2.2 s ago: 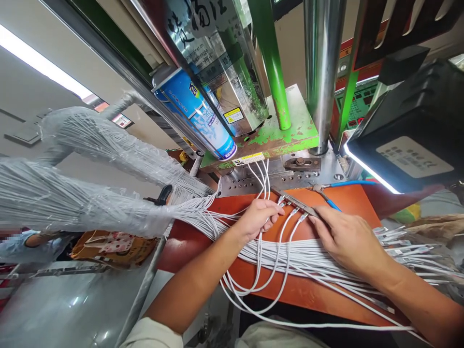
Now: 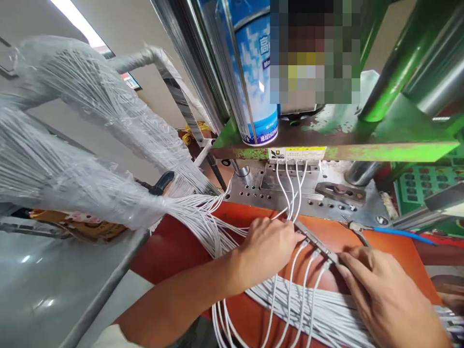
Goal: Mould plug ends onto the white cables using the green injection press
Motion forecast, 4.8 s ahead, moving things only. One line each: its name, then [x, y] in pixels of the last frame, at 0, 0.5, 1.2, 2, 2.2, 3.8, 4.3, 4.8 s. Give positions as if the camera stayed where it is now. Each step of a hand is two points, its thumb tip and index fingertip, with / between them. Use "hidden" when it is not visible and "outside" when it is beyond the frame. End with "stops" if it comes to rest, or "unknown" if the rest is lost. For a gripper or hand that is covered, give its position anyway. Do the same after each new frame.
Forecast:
metal connector holder bar: [317, 243] [318, 253] [318, 253] [318, 253] [318, 253] [306, 239] [304, 169] hidden
metal connector holder bar: hidden hidden [331, 211] [324, 234] stops
bunch of four white cables: [293, 193] [290, 196] [299, 281] [327, 315] [322, 325] hidden hidden hidden
bunch of four white cables: [297, 285] [299, 287] [299, 287] [299, 287] [299, 287] [292, 261] [298, 202] [301, 203]
left hand: [302, 231]/[290, 242] [297, 170]/[297, 179] [315, 278]/[322, 288] [326, 344]/outside [301, 319]/[330, 323] outside/[320, 293] [313, 219]/[300, 222] [299, 187]/[304, 184]

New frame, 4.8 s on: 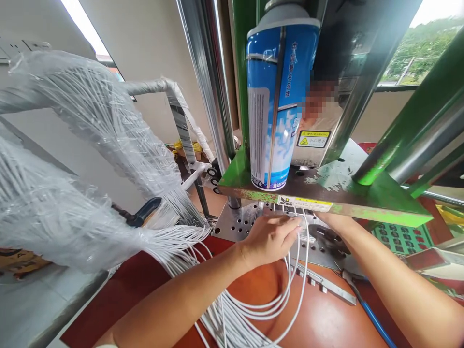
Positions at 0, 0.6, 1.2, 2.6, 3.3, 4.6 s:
bunch of four white cables: [294, 242] [294, 255] [291, 258] [295, 254] [295, 254] [256, 226]
left hand: [299, 231]/[302, 227] [289, 227]/[291, 212] [279, 226]/[282, 226] outside/[186, 329] outside [264, 278]/[250, 262]
right hand: [302, 187]/[301, 182] [303, 224]/[292, 212] [300, 228]/[293, 223] unknown

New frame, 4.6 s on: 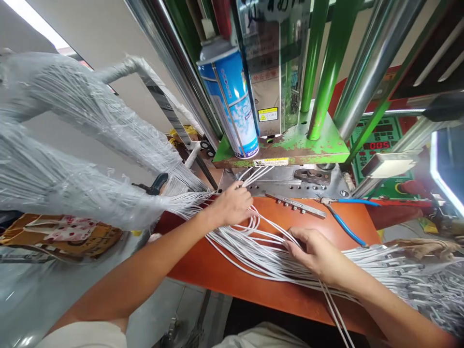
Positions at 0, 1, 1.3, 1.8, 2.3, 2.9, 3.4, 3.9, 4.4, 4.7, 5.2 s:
bunch of four white cables: [250, 180] [259, 185] stops
bunch of four white cables: [308, 255] [295, 327] [288, 301] [276, 246] [270, 252] [273, 248] [269, 250] [273, 248] [272, 248] [271, 247] [268, 247]
left hand: [258, 212]/[248, 205] outside [330, 290]/[323, 308] [305, 217]/[301, 222] [296, 220]/[292, 228] [298, 210]/[292, 215] [291, 209]/[286, 220] [298, 213]/[292, 222] [290, 201]/[284, 209] [289, 203]/[287, 214] [291, 202]/[287, 217]
right hand: [286, 241]/[296, 253] [326, 309]/[339, 325] [326, 263]/[330, 274] [313, 215]/[307, 211] [307, 220]/[305, 220] [310, 218]/[308, 218] [308, 220]/[305, 218] [311, 218]/[306, 218] [314, 217]/[310, 219] [316, 217]/[310, 219] [310, 221]/[308, 226]

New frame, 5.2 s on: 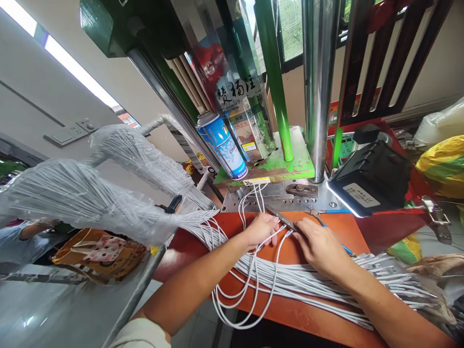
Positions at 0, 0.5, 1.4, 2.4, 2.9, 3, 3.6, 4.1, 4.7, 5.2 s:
metal connector holder bar: hidden hidden hidden hidden hidden hidden [275, 173] [281, 190] [284, 211] [279, 209]
bunch of four white cables: [252, 199] [252, 199] [252, 199] [252, 199] [259, 192] [258, 189] [256, 199] [246, 226] [242, 234] [245, 248]
bunch of four white cables: [264, 259] [267, 257] [266, 261] [268, 263] [274, 260] stops
left hand: [281, 215]/[279, 229] [271, 222]/[268, 225] [274, 217]/[271, 225] [268, 221]/[263, 224] [265, 194]/[263, 197] [265, 195]/[263, 196] [269, 201]/[271, 196] [252, 210]/[265, 224] [250, 222]/[261, 242] [251, 250]/[246, 260]
right hand: [297, 231]/[297, 236] [300, 229]/[299, 231] [294, 232]/[294, 234] [291, 236]/[287, 226] [273, 164]/[276, 167] [272, 163]/[275, 164] [284, 174]/[286, 177] [290, 190]/[291, 192] [289, 210]/[295, 217] [336, 214]/[330, 214]

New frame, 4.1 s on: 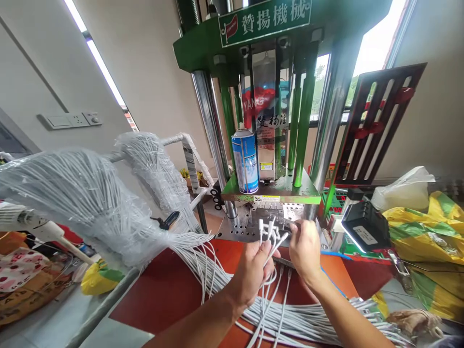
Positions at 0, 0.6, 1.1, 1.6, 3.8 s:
metal connector holder bar: [287, 224] [286, 245] stops
bunch of four white cables: [265, 251] [267, 258] [262, 277] [234, 224] hidden
bunch of four white cables: [274, 300] [274, 300] [274, 300] [274, 300] [270, 240]
left hand: [271, 238]/[276, 254] [273, 247]/[276, 270] [265, 278]/[257, 290] [238, 238]/[235, 224] [264, 219]/[268, 210]
right hand: [296, 225]/[295, 227] [291, 244]/[295, 253] [336, 251]/[329, 252] [328, 287]/[316, 268] [276, 211]/[271, 208]

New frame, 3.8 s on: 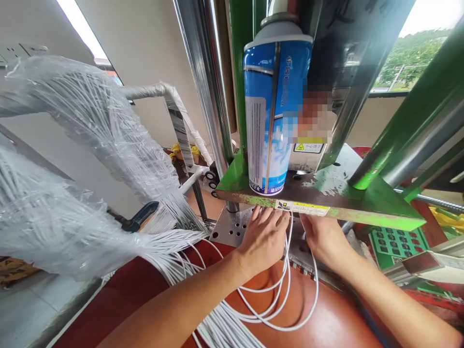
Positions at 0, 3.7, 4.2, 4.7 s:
bunch of four white cables: [290, 261] [264, 242] stops

